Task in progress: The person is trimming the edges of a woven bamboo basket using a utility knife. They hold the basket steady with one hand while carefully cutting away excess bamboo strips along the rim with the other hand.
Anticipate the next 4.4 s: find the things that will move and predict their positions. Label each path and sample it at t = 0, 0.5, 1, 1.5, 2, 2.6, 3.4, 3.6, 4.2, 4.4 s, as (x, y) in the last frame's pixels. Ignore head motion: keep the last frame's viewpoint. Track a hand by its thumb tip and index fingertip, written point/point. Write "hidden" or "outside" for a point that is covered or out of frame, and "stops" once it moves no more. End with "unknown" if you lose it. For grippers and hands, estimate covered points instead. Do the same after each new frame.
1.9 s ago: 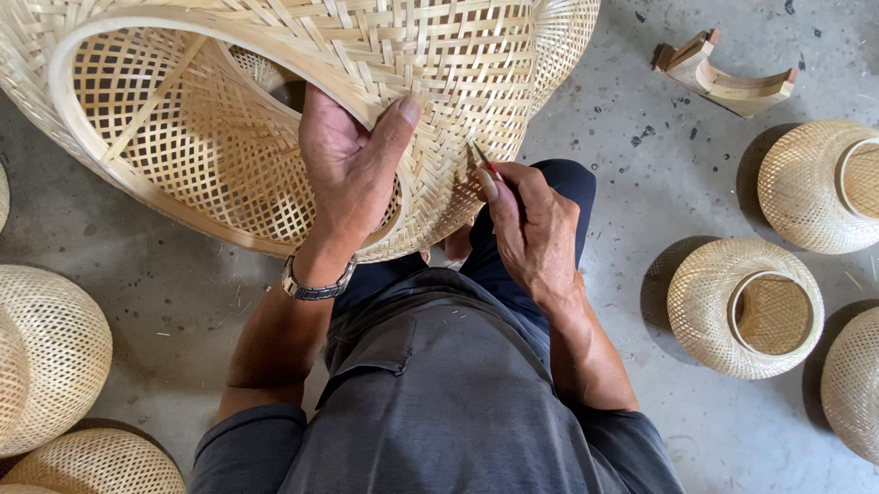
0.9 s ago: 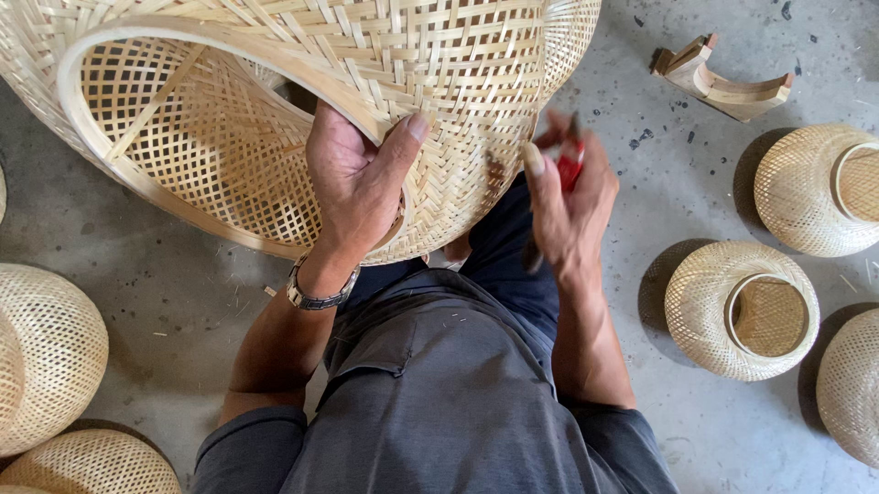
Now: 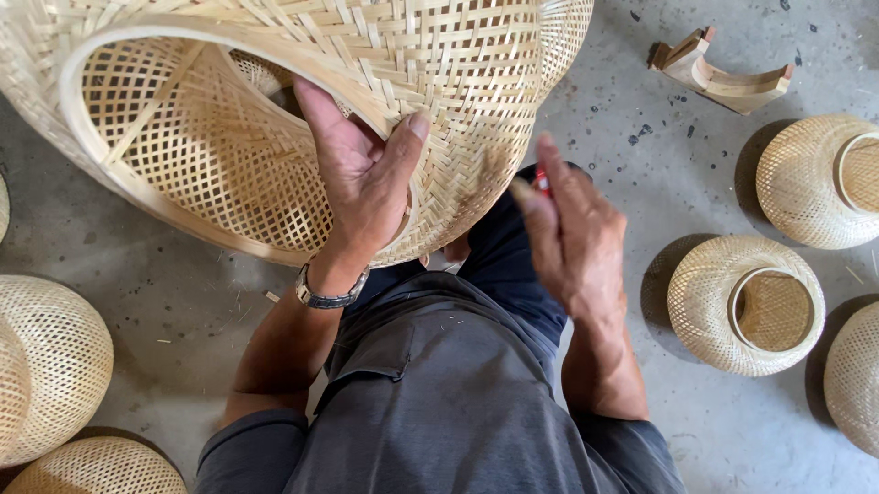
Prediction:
large woven bamboo basket: (291, 103) (299, 111) (297, 114) (298, 112) (338, 102) (313, 81) (293, 106) (293, 107) (284, 120) (286, 118)
utility knife with red band: (541, 182) (491, 189) (487, 190) (489, 185) (599, 116) (566, 125) (535, 219) (502, 208) (465, 201) (466, 200)
left hand: (419, 123)/(306, 57) (434, 153)/(334, 88) (438, 159)/(351, 92) (433, 158)/(350, 90) (320, 82)/(344, 33) (390, 32)/outside (416, 103)/(368, 26) (427, 109)/(369, 38) (430, 131)/(370, 70) (429, 129)/(366, 68)
right hand: (529, 189)/(545, 143) (489, 200)/(500, 166) (485, 202)/(497, 176) (486, 198)/(498, 172) (580, 116)/(560, 99) (545, 114)/(533, 114) (543, 184)/(519, 180) (501, 218)/(508, 182) (463, 217)/(466, 186) (464, 217)/(467, 186)

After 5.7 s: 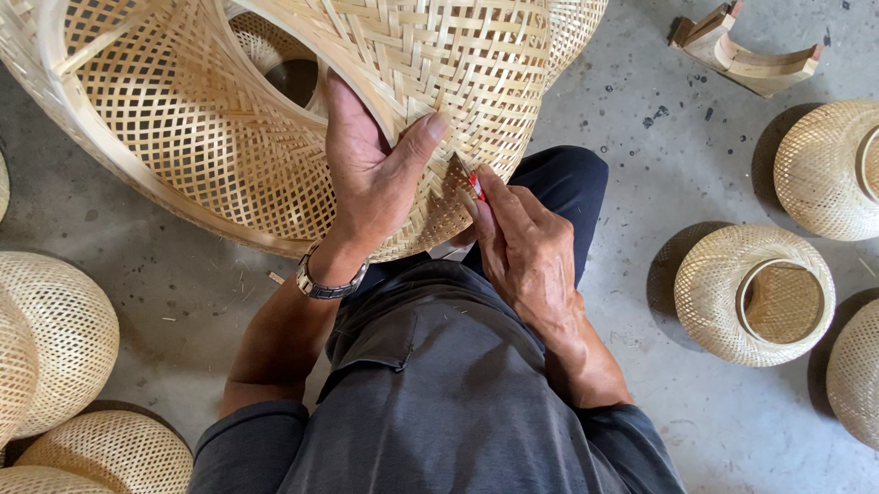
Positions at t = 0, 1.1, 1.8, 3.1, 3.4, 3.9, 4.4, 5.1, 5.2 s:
large woven bamboo basket: (288, 96) (287, 96) (288, 96) (308, 89) (311, 93) (310, 99) (311, 97) (312, 89) (326, 88)
utility knife with red band: (475, 184) (480, 186) (485, 176) (556, 200) (502, 183) (500, 180) (499, 180) (616, 133) (613, 111)
left hand: (437, 118)/(380, 54) (427, 127)/(393, 68) (434, 136)/(404, 82) (421, 106)/(419, 44) (434, 132)/(399, 57) (446, 131)/(392, 64) (449, 134)/(395, 65) (402, 107)/(409, 71) (359, 86)/(412, 60)
right hand: (471, 201)/(480, 164) (475, 203)/(488, 168) (480, 190)/(491, 160) (565, 132)/(567, 97) (502, 195)/(518, 167) (494, 197)/(508, 169) (495, 196)/(507, 165) (575, 125)/(608, 75) (588, 115)/(606, 46)

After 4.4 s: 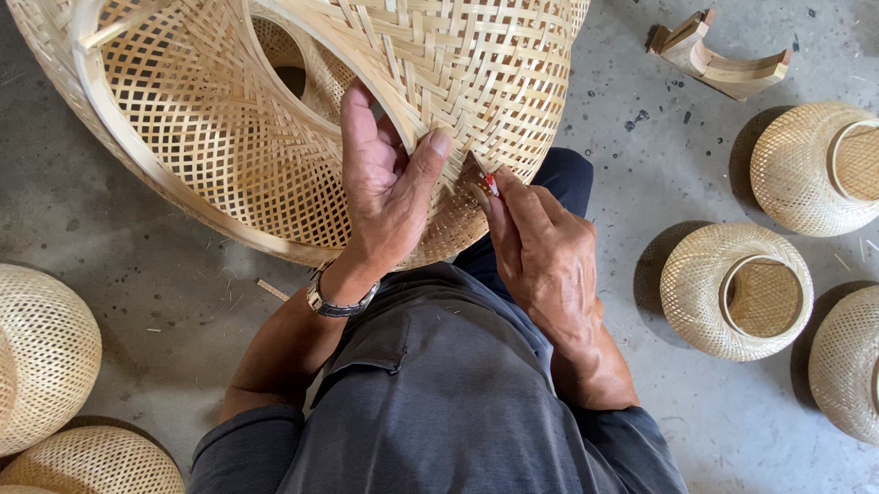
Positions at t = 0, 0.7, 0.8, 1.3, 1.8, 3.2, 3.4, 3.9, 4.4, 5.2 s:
large woven bamboo basket: (302, 103) (303, 95) (317, 94) (311, 63) (288, 69) (277, 87) stops
utility knife with red band: (490, 184) (603, 137) (600, 116) (584, 104) (550, 119) (479, 161) (479, 161) (477, 156) stops
left hand: (440, 139)/(386, 70) (394, 112)/(399, 77) (350, 91)/(402, 66) (433, 6)/outside (425, 27)/outside (446, 93)/(396, 20) (446, 90)/(396, 18) (442, 89)/(391, 14) (439, 97)/(381, 17) (440, 104)/(377, 20)
right hand: (487, 199)/(498, 168) (563, 129)/(594, 81) (575, 120)/(591, 53) (559, 106)/(558, 75) (521, 118)/(523, 80) (473, 173)/(482, 154) (476, 172)/(482, 153) (475, 166)/(484, 144) (468, 169)/(479, 150) (476, 163)/(481, 150)

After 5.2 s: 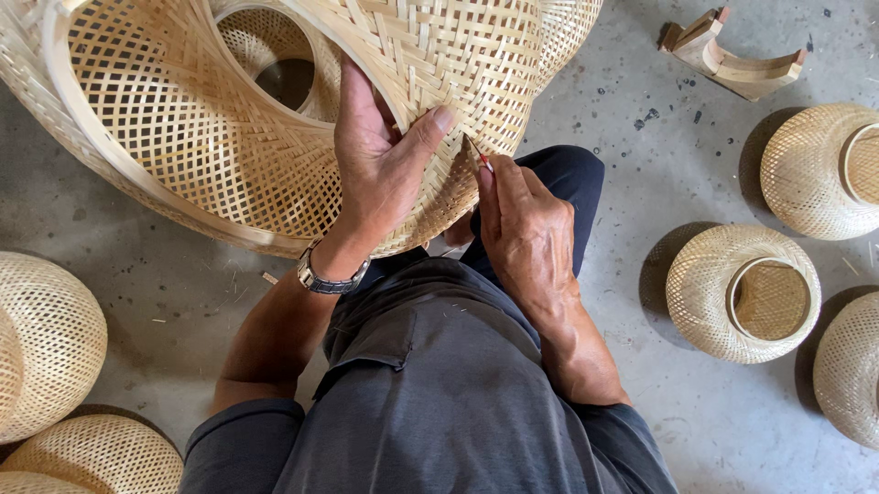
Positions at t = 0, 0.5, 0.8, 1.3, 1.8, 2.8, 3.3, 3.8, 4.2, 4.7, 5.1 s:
large woven bamboo basket: (277, 96) (276, 96) (278, 96) (286, 96) (297, 97) (305, 98) (306, 98) (308, 94) (336, 87) (291, 75) (285, 80)
utility knife with red band: (485, 162) (495, 171) (511, 162) (492, 181) (491, 173) (487, 178) (497, 170) (597, 148) (591, 118) (565, 96) (550, 116)
left hand: (445, 112)/(384, 29) (427, 111)/(382, 47) (419, 112)/(391, 67) (425, 122)/(406, 90) (441, 137)/(427, 104) (439, 134)/(421, 109) (443, 133)/(431, 112) (429, 128)/(408, 83) (395, 30)/(431, 4) (400, 9)/(429, 23) (421, 78)/(393, 20)
right hand: (480, 172)/(486, 159) (490, 179)/(490, 164) (508, 169)/(507, 153) (492, 192)/(498, 172) (488, 187)/(496, 167) (484, 192)/(495, 166) (498, 181)/(507, 158) (557, 140)/(588, 104) (553, 124)/(580, 55) (540, 103)/(539, 49) (529, 104)/(540, 58)

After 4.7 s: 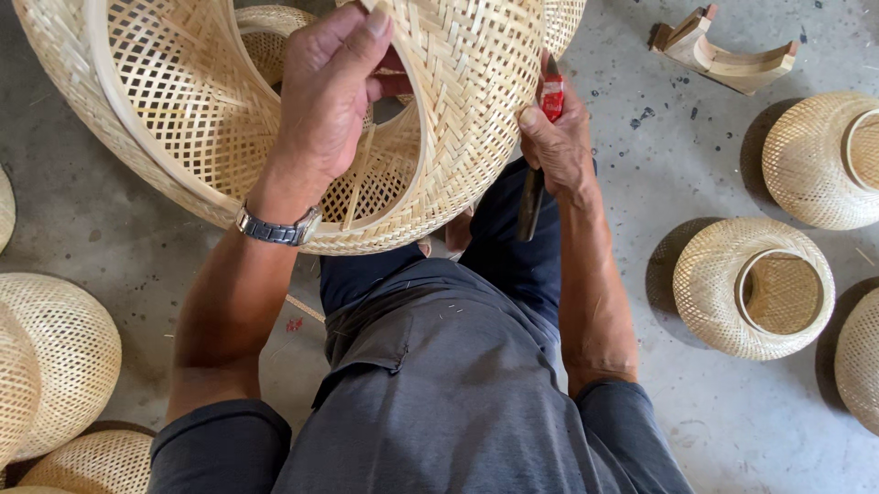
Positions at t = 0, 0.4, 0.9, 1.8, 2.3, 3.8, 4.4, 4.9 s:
large woven bamboo basket: (282, 93) (275, 98) (274, 106) (272, 108) (272, 104) (278, 99) (284, 101) (291, 102)
utility knife with red band: (551, 104) (537, 124) (504, 180) (467, 174) (471, 186) (474, 174) (512, 173) (504, 161)
left hand: (379, 28)/(409, 40) (401, 93)/(373, 39) (395, 92)/(338, 31) (410, 109)/(358, 55) (405, 110)/(355, 56) (421, 123)/(385, 68) (424, 119)/(396, 70) (422, 115)/(399, 64)
right hand: (525, 112)/(524, 60) (516, 114)/(526, 69) (501, 188)/(506, 153) (469, 190)/(473, 163) (464, 198)/(475, 170) (468, 189)/(482, 155) (474, 183)/(462, 118) (476, 171)/(453, 131)

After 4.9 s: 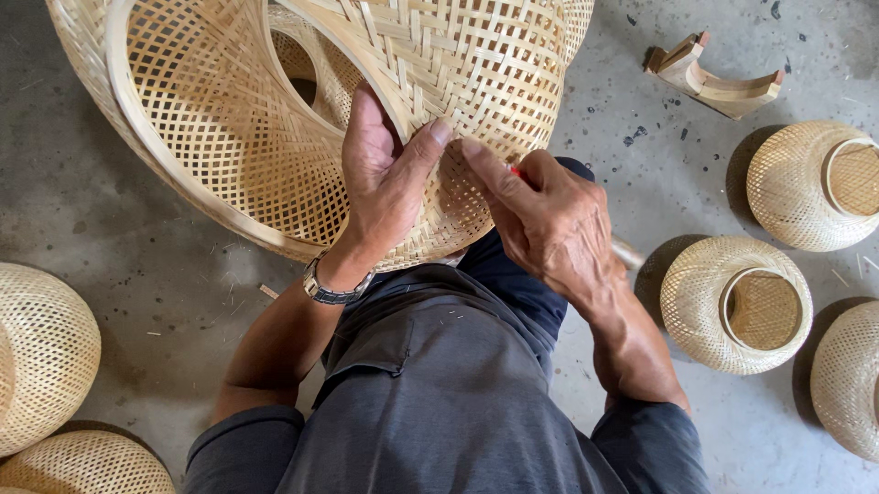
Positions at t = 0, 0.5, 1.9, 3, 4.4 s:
large woven bamboo basket: (310, 107) (311, 105) (321, 99) (308, 100) (266, 96)
utility knife with red band: (519, 173) (588, 194) (516, 126) (638, 138) (523, 135)
left hand: (441, 125)/(420, 73) (373, 121)/(392, 69) (400, 113)/(428, 114) (356, 97)/(399, 93) outside
right hand: (490, 181)/(471, 141) (598, 116)/(616, 76) (483, 141)/(437, 108) (616, 128)/(640, 82) (531, 123)/(501, 114)

